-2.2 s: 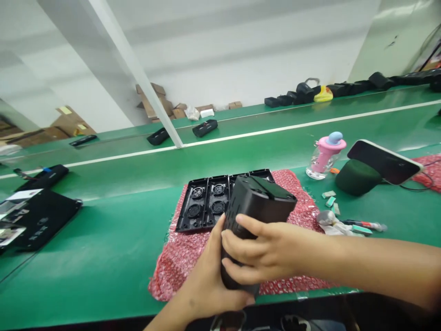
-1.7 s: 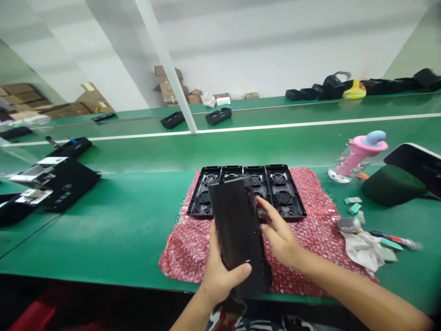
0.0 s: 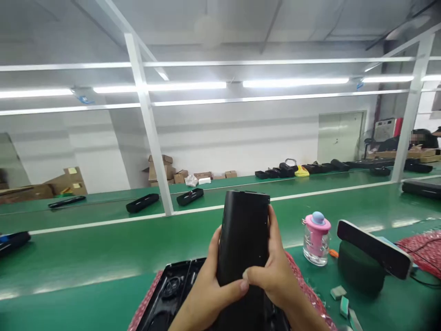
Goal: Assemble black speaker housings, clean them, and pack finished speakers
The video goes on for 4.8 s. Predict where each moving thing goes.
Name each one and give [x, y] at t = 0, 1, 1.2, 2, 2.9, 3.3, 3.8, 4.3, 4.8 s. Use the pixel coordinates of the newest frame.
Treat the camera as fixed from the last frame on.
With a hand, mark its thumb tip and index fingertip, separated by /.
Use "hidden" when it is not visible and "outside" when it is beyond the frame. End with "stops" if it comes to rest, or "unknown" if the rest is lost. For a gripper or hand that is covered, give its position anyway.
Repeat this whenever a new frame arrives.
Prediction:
black speaker housing: [243, 257] [244, 274] [244, 274] [244, 275] [244, 275] [243, 275] [242, 275] [241, 282] [247, 287]
left hand: [245, 276]/[220, 228] [253, 293]/[227, 238] [255, 292]/[228, 239] [255, 293]/[225, 239] [254, 296]/[224, 239] [253, 295]/[223, 239] [253, 296]/[223, 239] [248, 303]/[224, 240] [258, 314]/[232, 243]
right hand: [247, 273]/[269, 206] [247, 283]/[266, 214] [248, 284]/[266, 213] [248, 287]/[267, 214] [248, 288]/[267, 214] [247, 287]/[267, 214] [247, 290]/[268, 214] [249, 259]/[269, 220] [246, 267]/[265, 219]

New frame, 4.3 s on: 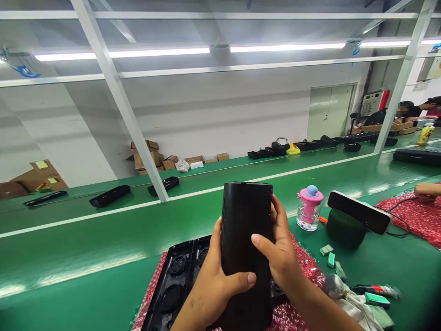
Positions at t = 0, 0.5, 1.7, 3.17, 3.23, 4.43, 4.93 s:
left hand: [256, 272]/[225, 219] [267, 281]/[234, 221] [259, 253]/[232, 224] stops
right hand: [254, 234]/[270, 197] [252, 242]/[266, 196] [251, 247]/[265, 195] [249, 242]/[264, 197] [250, 242]/[265, 197] unknown

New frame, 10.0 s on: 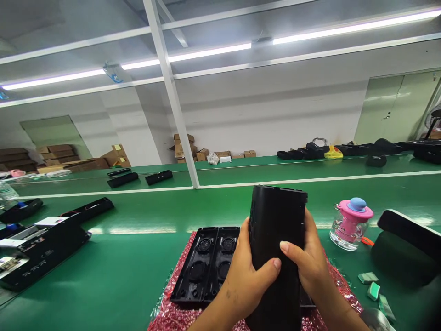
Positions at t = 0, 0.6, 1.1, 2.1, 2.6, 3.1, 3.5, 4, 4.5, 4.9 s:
black speaker housing: [276, 259] [279, 257] [285, 261] [294, 262] [294, 261] [293, 261] [294, 261] [294, 261] [293, 262] [291, 263]
left hand: [278, 256]/[254, 219] [285, 272]/[256, 218] [291, 280]/[266, 219] [303, 305]/[273, 223] [302, 306]/[268, 222] [299, 302]/[269, 222] [298, 304]/[266, 219] [299, 306]/[266, 219] [299, 302]/[264, 219] [303, 297]/[266, 221]
right hand: [280, 236]/[292, 203] [285, 237]/[299, 205] [289, 240]/[308, 203] [294, 237]/[308, 202] [295, 243]/[311, 205] [293, 244]/[311, 207] [294, 244]/[312, 207] [295, 245]/[312, 207] [294, 244]/[311, 205] [294, 245]/[313, 202]

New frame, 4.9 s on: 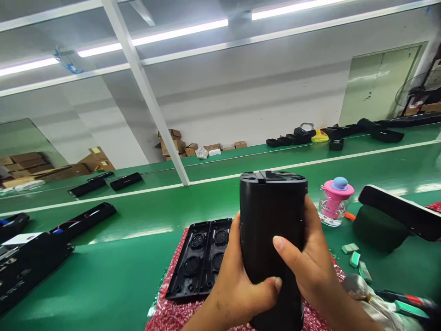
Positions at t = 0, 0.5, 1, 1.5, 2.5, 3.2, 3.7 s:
black speaker housing: [274, 251] [272, 251] [263, 249] [255, 245] [257, 244] [278, 231] [285, 221]
left hand: [285, 282]/[251, 212] [283, 281]/[250, 213] [269, 264]/[241, 211] [261, 258]/[238, 210] [265, 256]/[241, 209] [272, 277]/[227, 233] [276, 253]/[237, 230]
right hand: [275, 234]/[293, 187] [273, 239]/[293, 187] [266, 236]/[280, 189] [257, 239]/[273, 185] [259, 246]/[276, 185] [313, 199]/[280, 195] [323, 207]/[269, 189]

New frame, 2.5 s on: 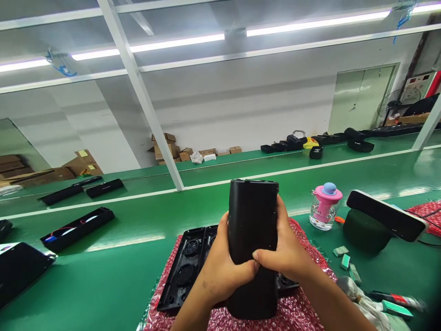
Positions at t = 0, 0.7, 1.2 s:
black speaker housing: [253, 248] [273, 235] [280, 225]
left hand: [261, 259]/[238, 214] [268, 281]/[225, 237] [272, 256]/[234, 234]
right hand: [255, 250]/[271, 191] [305, 204]/[274, 200] [314, 211]/[265, 194]

